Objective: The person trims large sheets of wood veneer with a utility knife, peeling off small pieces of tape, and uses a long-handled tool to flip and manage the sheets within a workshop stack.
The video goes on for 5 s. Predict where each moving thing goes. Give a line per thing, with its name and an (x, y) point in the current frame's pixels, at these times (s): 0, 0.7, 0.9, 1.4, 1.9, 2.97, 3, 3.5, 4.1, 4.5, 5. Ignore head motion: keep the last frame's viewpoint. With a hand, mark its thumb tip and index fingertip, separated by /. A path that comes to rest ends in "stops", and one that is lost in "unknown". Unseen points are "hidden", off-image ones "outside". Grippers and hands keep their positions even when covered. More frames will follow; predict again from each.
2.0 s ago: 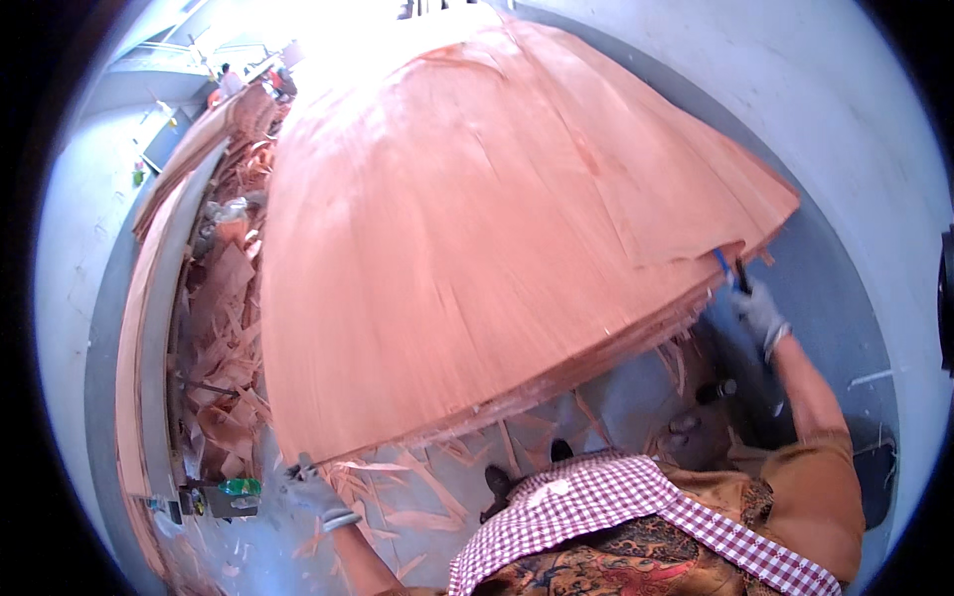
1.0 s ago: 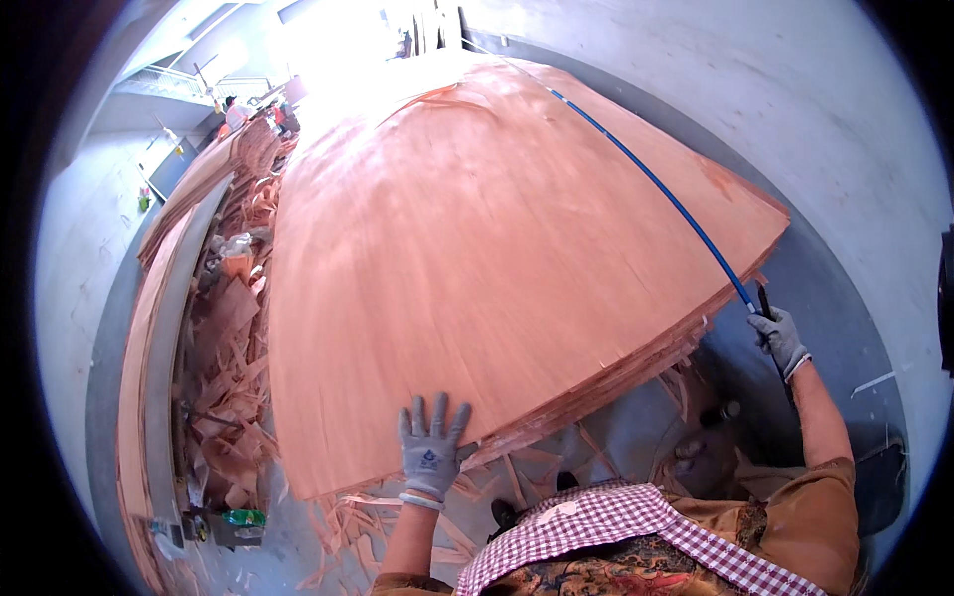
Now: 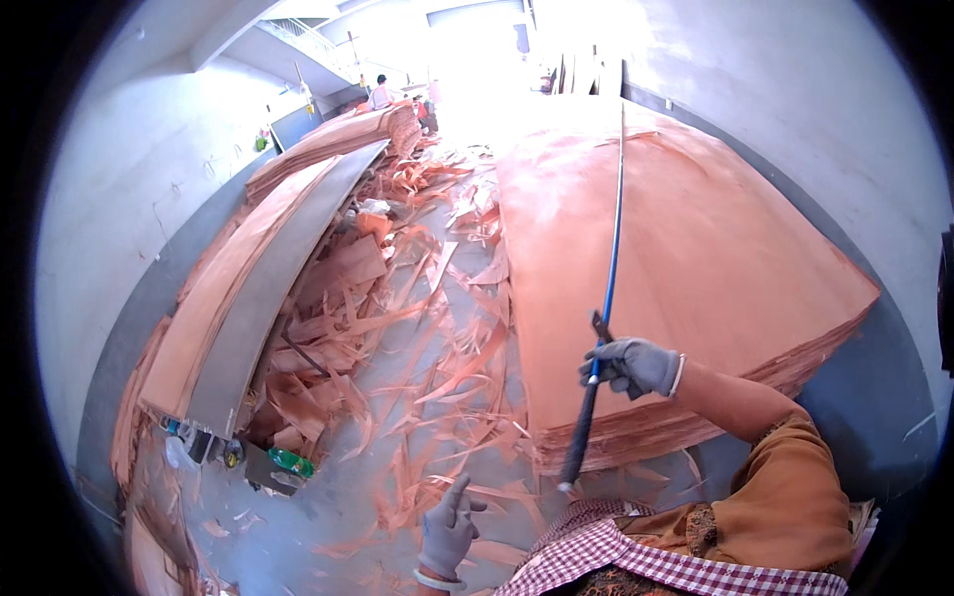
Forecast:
long blue pole: (616, 253) (452, 224) (451, 210) (466, 184) (511, 166) (591, 117) stops
black utility knife: (602, 334) (425, 329) (407, 319) (462, 254) (535, 207) (719, 190) stops
thin veneer sliver: hidden hidden hidden hidden hidden (691, 159) (691, 159) (673, 157) (668, 161) (707, 185) (669, 163)
left hand: (471, 504)/(469, 484) (362, 391)/(368, 374) (364, 370)/(368, 351) (331, 280)/(333, 273) (446, 227)/(460, 210) (673, 160)/(678, 160) (683, 164)/(687, 164) (706, 178)/(710, 177) (711, 179)/(715, 181) (701, 189)/(702, 191) (707, 175)/(707, 175)
right hand: (596, 353)/(591, 363) (412, 338)/(412, 350) (397, 327)/(393, 340) (449, 263)/(449, 269) (521, 208)/(522, 219) (714, 194)/(713, 202) stops

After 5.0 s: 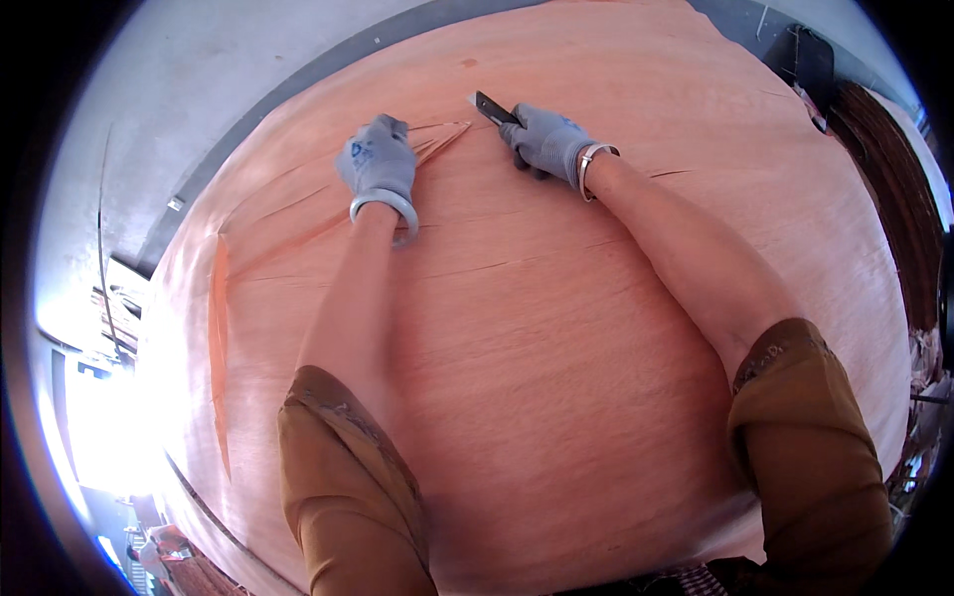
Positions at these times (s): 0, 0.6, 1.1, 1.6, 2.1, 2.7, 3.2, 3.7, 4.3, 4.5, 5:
black utility knife: (496, 112) (499, 111) (502, 108) (515, 100) (470, 73) (445, 100) (439, 109) (464, 89) (454, 101) (438, 119) (453, 104)
left hand: (403, 128)/(395, 133) (400, 133)/(396, 138) (411, 143)/(400, 143) (429, 164)/(414, 167) (430, 160)/(423, 145) (435, 163)/(427, 147) (438, 163)/(430, 144) (434, 167)/(428, 146) (436, 165)/(429, 162) (437, 152)/(431, 152) (444, 147)/(444, 153)
right hand: (504, 129)/(517, 142) (507, 130)/(516, 141) (509, 128)/(517, 137) (512, 115)/(516, 125) (472, 104)/(475, 102) (463, 124)/(466, 118) (467, 122)/(461, 116) (465, 119)/(465, 121) (455, 130)/(451, 125) (449, 137)/(454, 131) (449, 128)/(459, 123)

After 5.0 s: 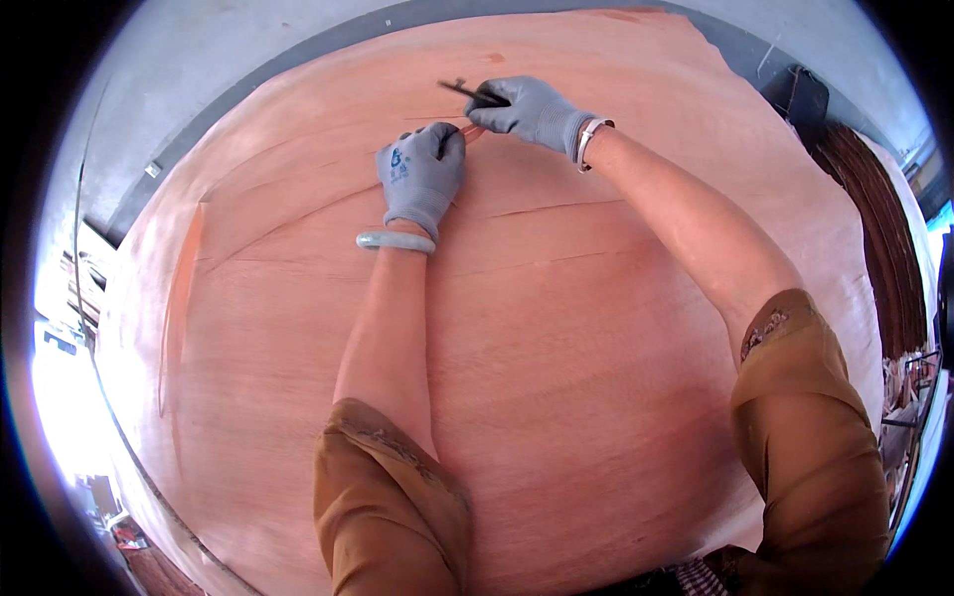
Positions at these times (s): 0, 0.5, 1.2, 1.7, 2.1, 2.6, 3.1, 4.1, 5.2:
long blue pole: (149, 480) (149, 480) (149, 480) (149, 480) (149, 480) (149, 480) (322, 570) outside outside
black utility knife: (473, 94) (513, 80) (429, 110) (491, 111) (547, 221) (628, 314) outside outside outside
orange veneer strip: (179, 302) (179, 302) (179, 302) (179, 302) (185, 276) hidden hidden hidden hidden
left hand: (455, 136)/(452, 143) (453, 152)/(449, 163) (447, 153)/(443, 160) (207, 280)/(149, 251) (250, 277)/(247, 283) (168, 569)/(147, 549) outside outside outside
right hand: (466, 117)/(473, 115) (501, 107)/(509, 115) (458, 133)/(460, 116) (493, 137)/(505, 134) (556, 255)/(560, 249) (623, 368)/(615, 361) outside outside outside

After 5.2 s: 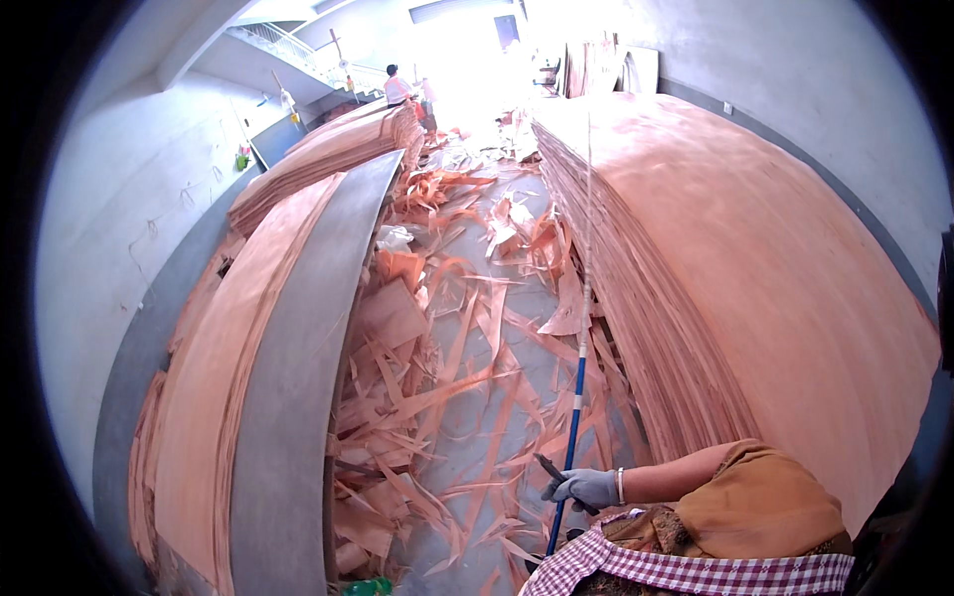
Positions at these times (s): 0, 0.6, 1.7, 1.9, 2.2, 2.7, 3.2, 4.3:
long blue pole: (581, 365) (588, 357) outside outside outside (156, 556) (146, 541) (146, 495)
black utility knife: (559, 478) (561, 475) outside outside outside (225, 583) (248, 582) (236, 591)
large smooth veneer sheet: (224, 343) (224, 343) (224, 343) (224, 343) (224, 343) (224, 343) (163, 490) (164, 496)
left hand: (518, 540)/(515, 538) (511, 551)/(509, 550) outside unknown
right hand: (553, 497)/(545, 497) (557, 494)/(547, 496) outside outside outside (229, 595)/(231, 594) (253, 594)/(258, 588) outside

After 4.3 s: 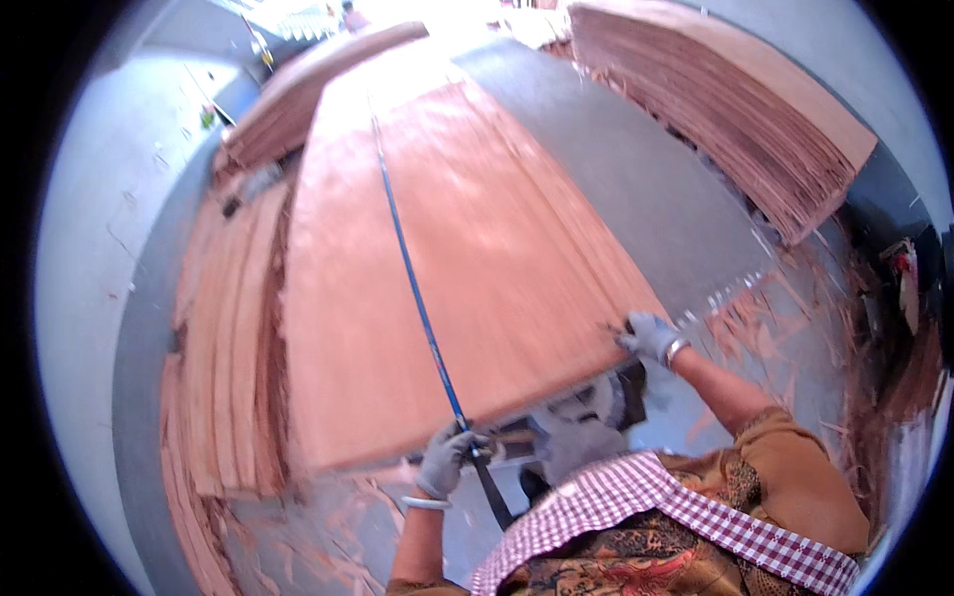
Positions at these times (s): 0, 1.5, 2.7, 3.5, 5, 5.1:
long blue pole: (407, 261) (384, 218) stops
black utility knife: (614, 331) (611, 331) (540, 318) (558, 325) (617, 311) (617, 307)
large smooth veneer sheet: (440, 253) (421, 227) (408, 251) (412, 245) (449, 280) (450, 282)
left hand: (470, 434)/(473, 424) (446, 419)/(453, 424) (519, 330)/(525, 329) (522, 338)/(532, 342) (530, 346)/(533, 346) (533, 345)/(537, 344)
right hand: (620, 339)/(631, 331) (625, 337)/(629, 332) (532, 339)/(528, 329) (544, 353)/(542, 337) (592, 341)/(601, 316) (593, 341)/(602, 315)

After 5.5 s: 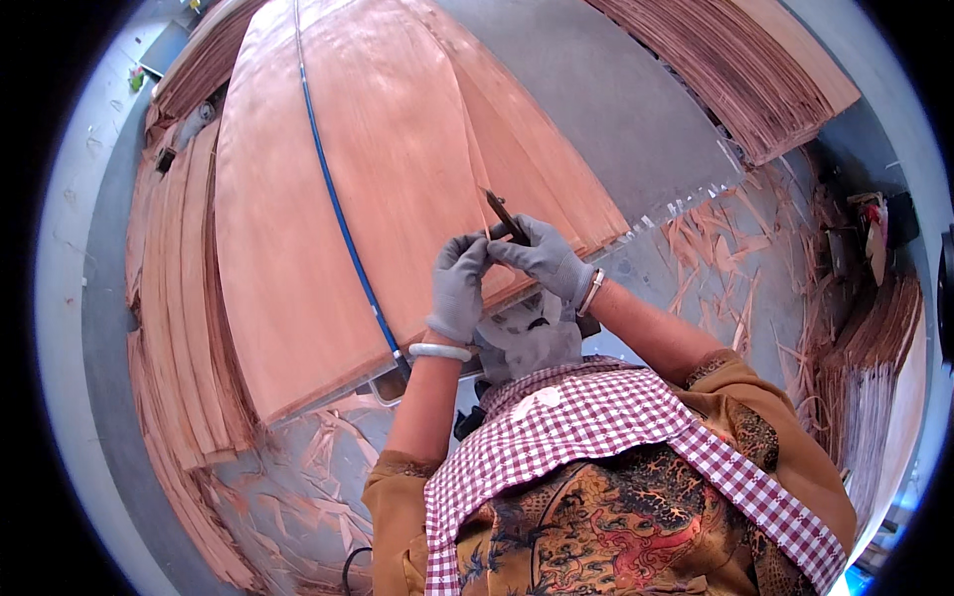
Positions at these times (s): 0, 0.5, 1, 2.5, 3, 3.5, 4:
long blue pole: (324, 164) (324, 164) (324, 164) (324, 164) (324, 164) (275, 124) (431, 399)
black utility knife: (507, 219) (518, 224) (524, 224) (490, 229) (524, 211) (414, 363) (416, 342)
large smooth veneer sheet: (370, 179) (384, 214) (380, 243) (343, 234) (338, 229) (327, 199) (281, 203)
left hand: (478, 238)/(483, 237) (491, 246)/(496, 247) (486, 245)/(494, 245) (451, 243)/(464, 244) (437, 243)/(444, 245) (299, 304)/(302, 318) (302, 366)/(300, 374)
right hand: (494, 248)/(494, 239) (507, 246)/(502, 245) (501, 258)/(507, 246) (463, 253)/(472, 245) (511, 233)/(509, 243) (422, 386)/(417, 379) (406, 370)/(395, 352)

